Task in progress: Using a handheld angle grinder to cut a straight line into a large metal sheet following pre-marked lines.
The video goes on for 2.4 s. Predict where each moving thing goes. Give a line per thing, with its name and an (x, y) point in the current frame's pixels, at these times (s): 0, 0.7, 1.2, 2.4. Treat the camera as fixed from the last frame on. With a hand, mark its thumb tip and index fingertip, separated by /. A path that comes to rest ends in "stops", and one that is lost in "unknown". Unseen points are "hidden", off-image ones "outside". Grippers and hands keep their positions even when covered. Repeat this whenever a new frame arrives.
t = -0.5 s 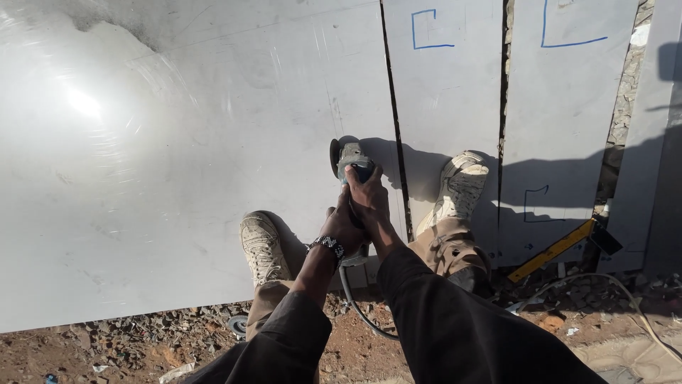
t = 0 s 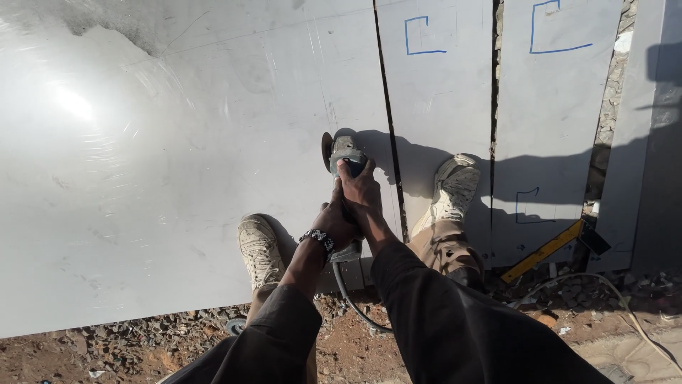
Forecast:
left hand: (366, 239)/(334, 179) (364, 236)/(336, 176) (370, 238)/(338, 180) (388, 225)/(351, 166)
right hand: (342, 164)/(366, 166) (339, 159)/(367, 160) (343, 162)/(371, 162) (351, 151)/(377, 155)

